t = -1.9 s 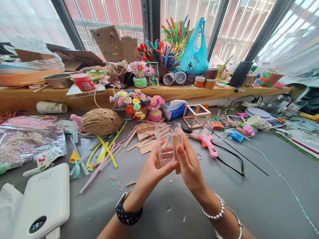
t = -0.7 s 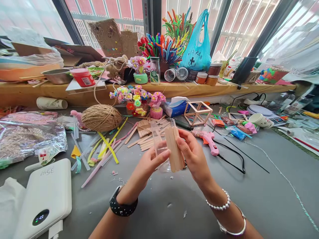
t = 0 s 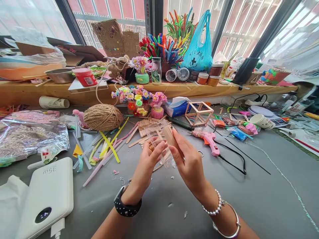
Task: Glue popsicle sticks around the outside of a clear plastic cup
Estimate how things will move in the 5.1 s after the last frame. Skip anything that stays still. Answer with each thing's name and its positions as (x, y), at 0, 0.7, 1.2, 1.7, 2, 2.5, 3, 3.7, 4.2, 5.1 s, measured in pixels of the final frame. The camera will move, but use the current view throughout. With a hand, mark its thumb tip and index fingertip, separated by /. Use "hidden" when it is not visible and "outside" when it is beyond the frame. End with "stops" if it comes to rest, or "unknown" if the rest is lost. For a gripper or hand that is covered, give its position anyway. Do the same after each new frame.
clear plastic cup with glued sticks: (163, 142) (162, 142) (164, 144) (173, 150) (176, 152) (177, 153) (177, 155) (178, 156) (178, 155) (185, 152)
left hand: (164, 141)/(159, 138) (165, 146)/(156, 140) (174, 161)/(151, 142) (177, 166)/(158, 129) (180, 172)/(157, 130) (184, 175)/(158, 131) (187, 179)/(163, 133) (184, 179)/(163, 131) (182, 168)/(165, 130) (183, 162)/(167, 140)
right hand: (172, 148)/(173, 129) (175, 150)/(176, 129) (178, 146)/(168, 133) (188, 142)/(177, 132) (186, 139)/(175, 135) (187, 136)/(172, 136) (184, 137)/(172, 134) (192, 135)/(172, 139) (189, 135)/(178, 138) (201, 131)/(175, 134)

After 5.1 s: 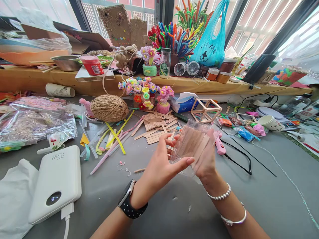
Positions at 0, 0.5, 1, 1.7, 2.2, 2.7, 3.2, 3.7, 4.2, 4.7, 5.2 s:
clear plastic cup with glued sticks: (193, 147) (194, 148) (192, 147) (192, 148) (179, 138) (177, 137) (175, 134) (158, 122) (164, 120) (161, 119) (157, 116)
left hand: (192, 157)/(174, 135) (196, 161)/(184, 139) (195, 159)/(183, 138) (189, 152)/(183, 139) (179, 141)/(177, 135) (189, 155)/(178, 136) (186, 152)/(172, 132) (161, 132)/(159, 120) (149, 124)/(161, 122) (148, 125)/(163, 125) (140, 124)/(161, 124)
right hand: (211, 128)/(184, 129) (210, 129)/(184, 131) (210, 129)/(183, 130) (211, 129)/(185, 131) (198, 130)/(179, 128) (190, 133)/(181, 125) (186, 135)/(177, 127) (188, 134)/(184, 133) (173, 152)/(167, 152) (173, 151)/(170, 154) (177, 143)/(171, 141)

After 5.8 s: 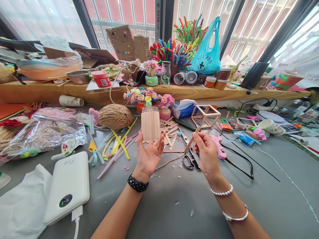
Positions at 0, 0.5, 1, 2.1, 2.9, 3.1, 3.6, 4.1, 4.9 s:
clear plastic cup with glued sticks: (151, 123) (164, 125) (173, 138) (177, 141) (178, 142) (177, 142) (176, 140) (175, 140) (177, 137)
wooden popsicle stick: (191, 141) (187, 137) (179, 143) (177, 146) (174, 143) (174, 142) (172, 139) (170, 139) (174, 137)
left hand: (143, 133)/(159, 132) (164, 137)/(155, 127) (171, 142)/(160, 129) (172, 143)/(163, 130) (169, 139)/(164, 132) (168, 139)/(163, 132) (165, 137)/(162, 131) (162, 136)/(163, 131) (160, 137)/(161, 128)
right hand: (195, 135)/(193, 137) (199, 133)/(198, 138) (195, 137)/(194, 136) (188, 142)/(186, 144) (187, 145)/(178, 141) (188, 146)/(178, 141) (182, 148)/(176, 139) (175, 150)/(175, 138) (179, 147)/(187, 130)

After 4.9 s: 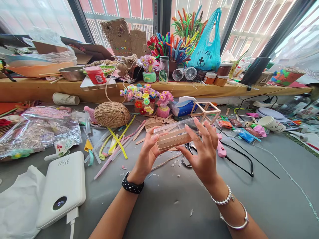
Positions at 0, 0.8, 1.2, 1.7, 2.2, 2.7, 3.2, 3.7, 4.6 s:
clear plastic cup with glued sticks: (175, 135) (176, 134) (175, 134) (175, 134) (176, 135) (171, 145) (171, 151) (174, 151) (176, 162)
wooden popsicle stick: (172, 135) (174, 134) (173, 134) (174, 134) (174, 135) (171, 143) (170, 147) (173, 140) (175, 156)
left hand: (158, 136)/(159, 127) (158, 135)/(159, 125) (156, 133)/(159, 125) (158, 135)/(158, 125) (161, 138)/(159, 126) (159, 137)/(160, 128) (158, 135)/(157, 130) (173, 143)/(175, 134) (176, 144)/(173, 136)
right hand: (178, 146)/(186, 128) (180, 145)/(190, 128) (180, 144)/(190, 128) (180, 144)/(190, 128) (180, 145)/(190, 129) (182, 146)/(184, 134) (173, 153)/(173, 139) (175, 148)/(176, 135) (169, 179)/(174, 132)

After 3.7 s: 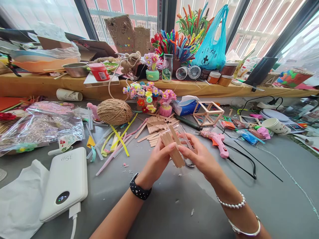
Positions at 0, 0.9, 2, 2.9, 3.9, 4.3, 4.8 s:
clear plastic cup with glued sticks: (176, 150) (178, 161) (178, 161) (176, 160) (176, 160) (176, 159) (170, 153)
wooden popsicle stick: (176, 139) (177, 155) (178, 155) (176, 155) (176, 155) (176, 154) (168, 148)
left hand: (176, 141)/(178, 133) (179, 143)/(176, 135) (179, 142)/(177, 134) (177, 141)/(175, 136) (177, 141)/(175, 135) (177, 141)/(176, 135) (167, 135)/(171, 135)
right hand: (178, 147)/(178, 134) (171, 178)/(178, 131) (172, 186)/(179, 131) (176, 177)/(180, 131) (175, 176)/(177, 134) (174, 176)/(177, 134) (175, 166)/(180, 131)

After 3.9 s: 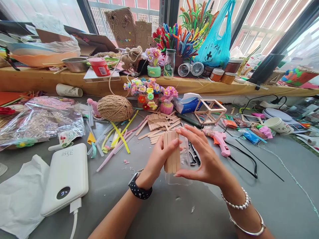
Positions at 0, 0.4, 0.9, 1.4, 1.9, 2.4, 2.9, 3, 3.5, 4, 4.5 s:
clear plastic cup with glued sticks: (177, 158) (177, 157) (171, 150) (166, 145) (162, 147) (163, 145) (163, 145) (164, 145) (165, 146) (168, 150) (167, 150)
wooden popsicle stick: (177, 153) (177, 152) (170, 145) (162, 143) (165, 144) (163, 139) (164, 141) (164, 141) (165, 141) (166, 144) (164, 141)
pink hot glue gun: (220, 139) (220, 139) (220, 139) (220, 139) (220, 139) (218, 137) (218, 137) (218, 137) (217, 128) (216, 124) (215, 124)
left hand: (179, 138)/(177, 133) (179, 138)/(177, 132) (168, 133)/(172, 132) (159, 129)/(168, 132) (166, 132)/(165, 132) (164, 134)/(155, 124) (172, 155)/(166, 129) (170, 155)/(165, 129) (170, 153)/(164, 126) (178, 156)/(165, 123) (176, 153)/(171, 129)
right hand: (176, 174)/(179, 131) (175, 173)/(179, 131) (176, 164)/(182, 129) (195, 137)/(193, 129) (221, 130)/(217, 123) (210, 140)/(219, 138) (211, 140)/(220, 139) (212, 140)/(220, 139) (211, 133)/(217, 131) (207, 131)/(214, 129) (206, 132)/(212, 129)

